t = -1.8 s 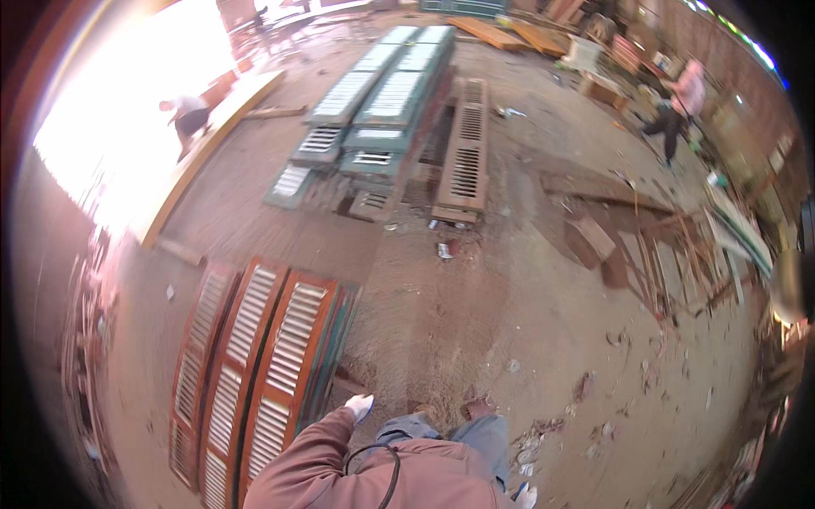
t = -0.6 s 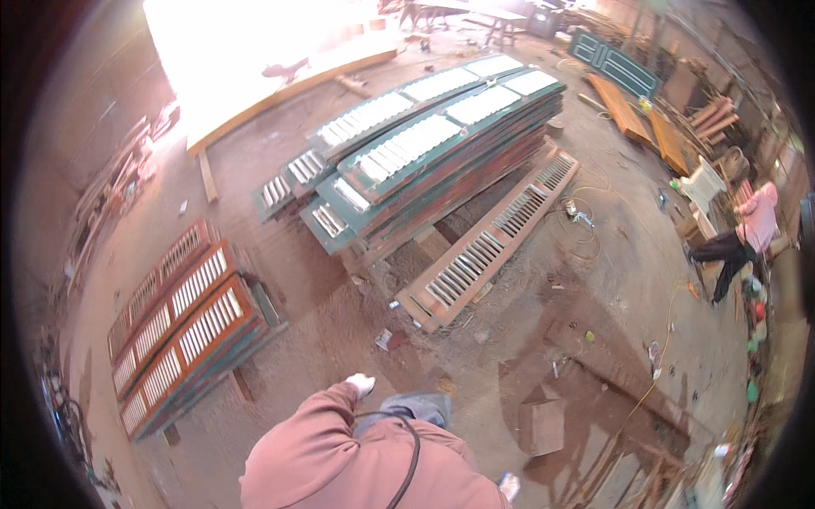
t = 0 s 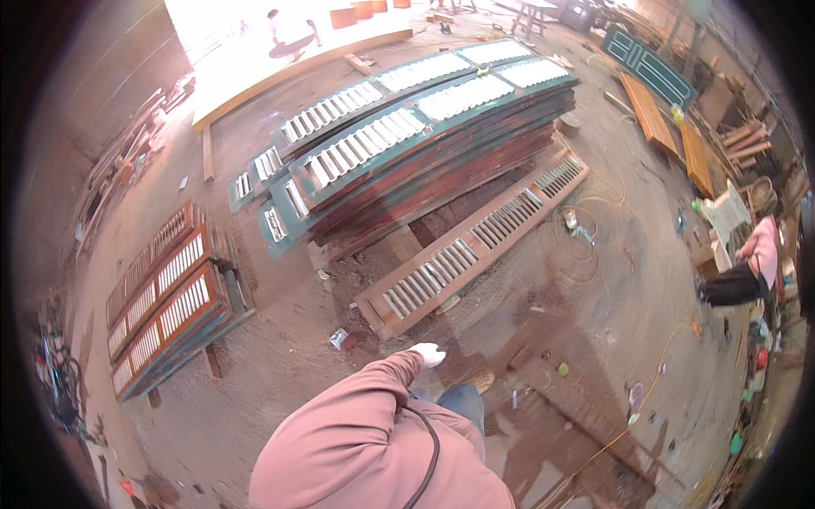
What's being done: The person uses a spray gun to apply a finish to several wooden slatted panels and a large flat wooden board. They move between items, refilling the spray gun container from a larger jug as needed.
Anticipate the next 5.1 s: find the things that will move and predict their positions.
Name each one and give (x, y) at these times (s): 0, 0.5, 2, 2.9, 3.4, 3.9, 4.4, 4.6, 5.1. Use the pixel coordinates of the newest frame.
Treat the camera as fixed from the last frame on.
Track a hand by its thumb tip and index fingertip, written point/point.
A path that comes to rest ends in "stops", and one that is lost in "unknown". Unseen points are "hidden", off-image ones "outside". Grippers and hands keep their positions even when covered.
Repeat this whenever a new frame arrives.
spray gun with plastic cup: (577, 228) (577, 228) (577, 228) (582, 229) (573, 229) (485, 214) (479, 216) (491, 217) (482, 196)
yellow air hose: (576, 255) (576, 255) (576, 255) (576, 255) (576, 188) (538, 222) (507, 233) (515, 221) (531, 212)
left hand: (444, 356)/(434, 353) (494, 312)/(483, 315) (584, 245)/(574, 244) (580, 256)/(573, 263) (568, 237)/(561, 241) (548, 284)/(543, 291) (545, 288)/(544, 293) (549, 281)/(548, 286) (563, 275)/(564, 281)
right hand: (518, 467)/(512, 473) (585, 419)/(582, 427) (626, 258)/(626, 260) (595, 242)/(594, 241) (589, 240)/(577, 233) (509, 225)/(498, 221) (500, 219)/(494, 219) (510, 215)/(505, 215) (499, 203)/(491, 201)

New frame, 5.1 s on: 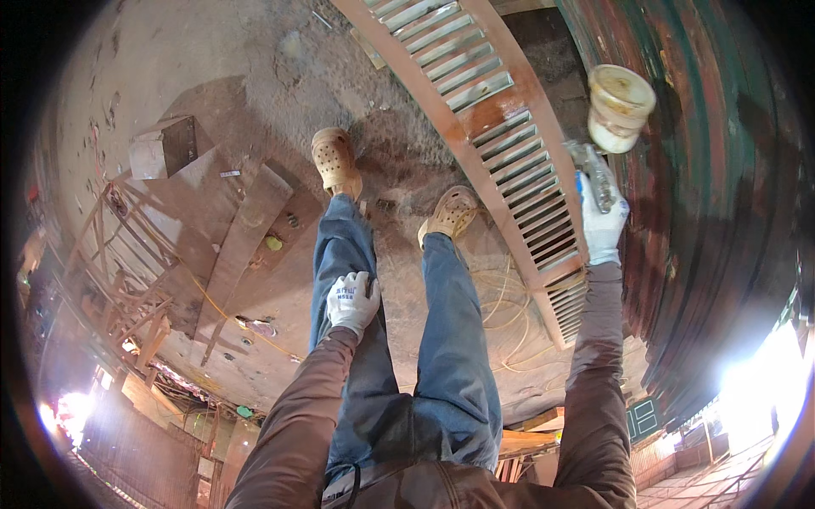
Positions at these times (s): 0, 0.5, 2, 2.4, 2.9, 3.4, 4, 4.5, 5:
spray gun with plastic cup: (609, 140) (594, 91) outside outside outside (577, 66) (602, 191) outside (470, 141)
yellow air hose: (507, 309) (505, 298) (485, 263) (469, 257) (459, 253) (468, 266) (469, 284) (376, 155) (459, 284)
left hand: (377, 283)/(366, 281) (366, 277)/(353, 277) (328, 247)/(320, 249) (316, 237)/(310, 241) (301, 230)/(296, 233) (313, 254)/(307, 255) (320, 258)/(311, 257) (310, 246)/(303, 247) (307, 251)/(300, 251)
right hand: (581, 179)/(590, 157) (565, 128)/(571, 109) outside outside outside (540, 63)/(544, 61) (564, 192)/(577, 189) outside (426, 163)/(437, 157)

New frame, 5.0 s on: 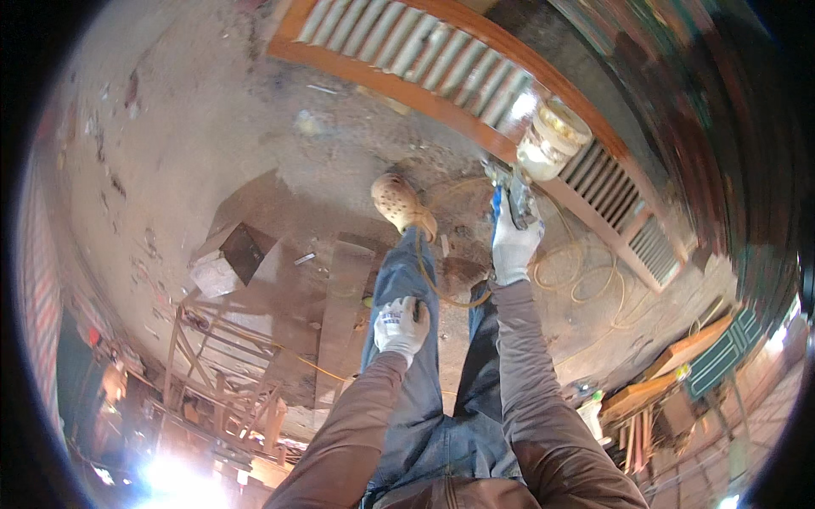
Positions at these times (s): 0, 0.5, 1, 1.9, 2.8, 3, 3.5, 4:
spray gun with plastic cup: (535, 162) (646, 292) (643, 233) (682, 168) (672, 241) (695, 229) (691, 239) (688, 258)
yellow air hose: (554, 274) (577, 296) (641, 330) (624, 302) (632, 317) stops
left hand: (422, 305)/(414, 306) (462, 317)/(452, 316) (624, 357)/(622, 327) (639, 356)/(630, 359) (660, 345)/(655, 346) (658, 347)/(653, 349) (655, 349)/(651, 350) (653, 357)/(650, 357)
right hand: (503, 194)/(510, 183) (621, 301)/(625, 296) (636, 277)/(635, 254) (674, 202)/(675, 184) (671, 265)/(669, 253) (684, 249)/(687, 236) (686, 259)/(687, 247) (684, 280)/(684, 268)

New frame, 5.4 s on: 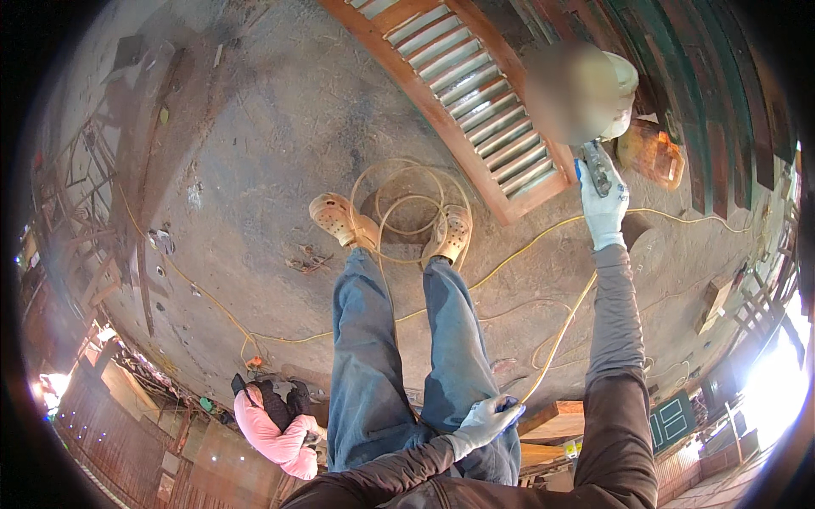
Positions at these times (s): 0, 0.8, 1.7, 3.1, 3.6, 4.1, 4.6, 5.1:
spray gun with plastic cup: (605, 130) (578, 211) (638, 240) (510, 214) (525, 279) (519, 300) (445, 251) (520, 252)
yellow air hose: (410, 214) (417, 220) (423, 218) (375, 206) (395, 222) (394, 235) (392, 226) (405, 234)
left hand: (523, 406)/(518, 412) (508, 413)/(504, 415) (486, 415)/(485, 418) (321, 393)/(322, 389) (315, 350)/(315, 334) (295, 314)/(290, 308) (293, 323)/(288, 317) (299, 316)/(294, 309)
right hand: (583, 164)/(591, 145) (570, 253)/(577, 233) (611, 257)/(625, 244) (470, 234)/(481, 225) (479, 283)/(497, 275) (488, 290)/(498, 284) (432, 243)/(434, 243) (483, 254)/(502, 249)

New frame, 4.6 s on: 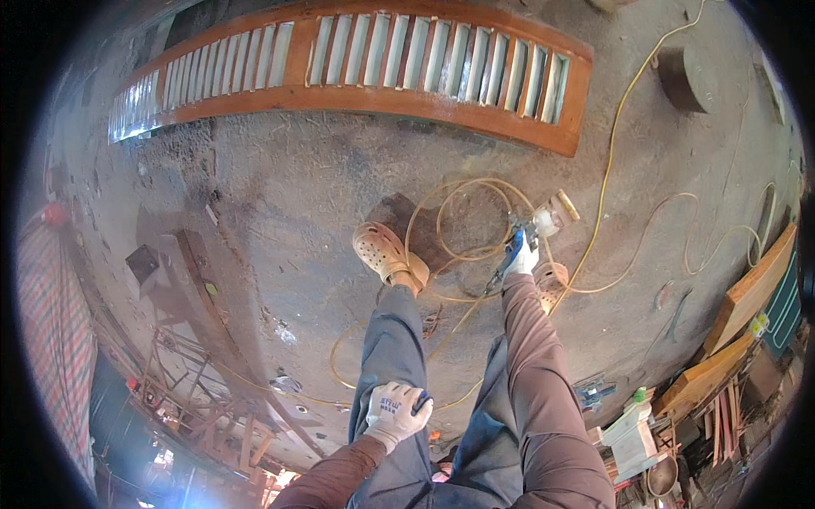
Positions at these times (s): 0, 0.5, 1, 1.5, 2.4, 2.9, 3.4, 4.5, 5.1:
spray gun with plastic cup: (540, 225) (606, 167) (657, 83) (573, 194) (549, 212) (549, 212) (549, 212) (549, 212) hidden
brown wooden slatted panel: (252, 61) (252, 61) (252, 61) (252, 61) (252, 61) (252, 61) (226, 73) (221, 102) (212, 113)
yellow air hose: (471, 239) (481, 241) (489, 238) (483, 239) (484, 242) (484, 242) (484, 242) (484, 242) hidden
left hand: (429, 402)/(420, 399) (429, 393)/(421, 390) (426, 385)/(417, 384) (431, 388)/(421, 388) (317, 372)/(329, 371) (189, 285)/(213, 277) (173, 138)/(191, 129) (159, 166)/(171, 145) (157, 193)/(164, 162)
right hand: (522, 227)/(524, 226) (575, 199)/(589, 178) (635, 97)/(636, 89) (563, 202)/(564, 199) (528, 166)/(526, 176) (378, 71)/(404, 76) outside/(346, 6) (355, 35)/(354, 31) (340, 43)/(346, 43)

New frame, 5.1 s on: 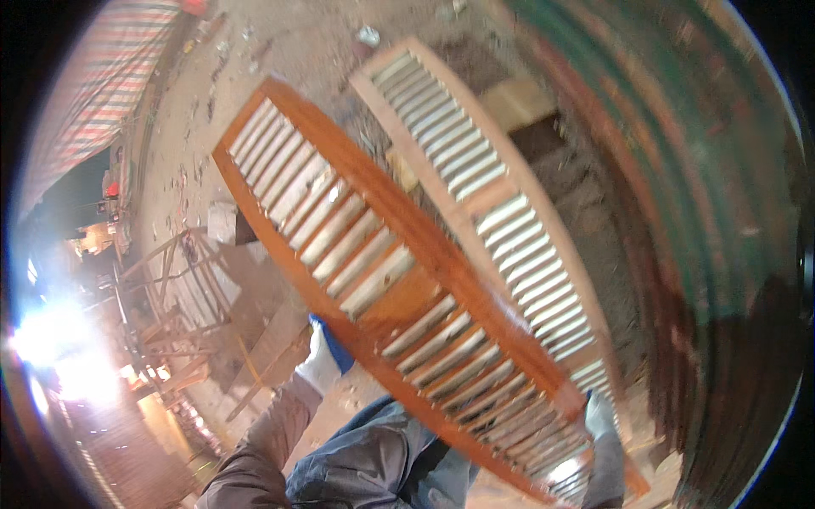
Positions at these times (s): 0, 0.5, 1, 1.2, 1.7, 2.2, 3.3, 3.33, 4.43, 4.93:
brown wooden slatted panel: (458, 369) (459, 319) (342, 184) (301, 96) (258, 2) outside outside outside outside outside
left hand: (304, 312)/(344, 311) (297, 293)/(320, 297) (217, 183)/(251, 170) (194, 132)/(229, 116) (201, 58)/(207, 58) outside outside outside outside outside
right hand: (588, 401)/(589, 398) (627, 377)/(626, 376) (625, 184)/(630, 179) outside outside outside outside outside outside outside

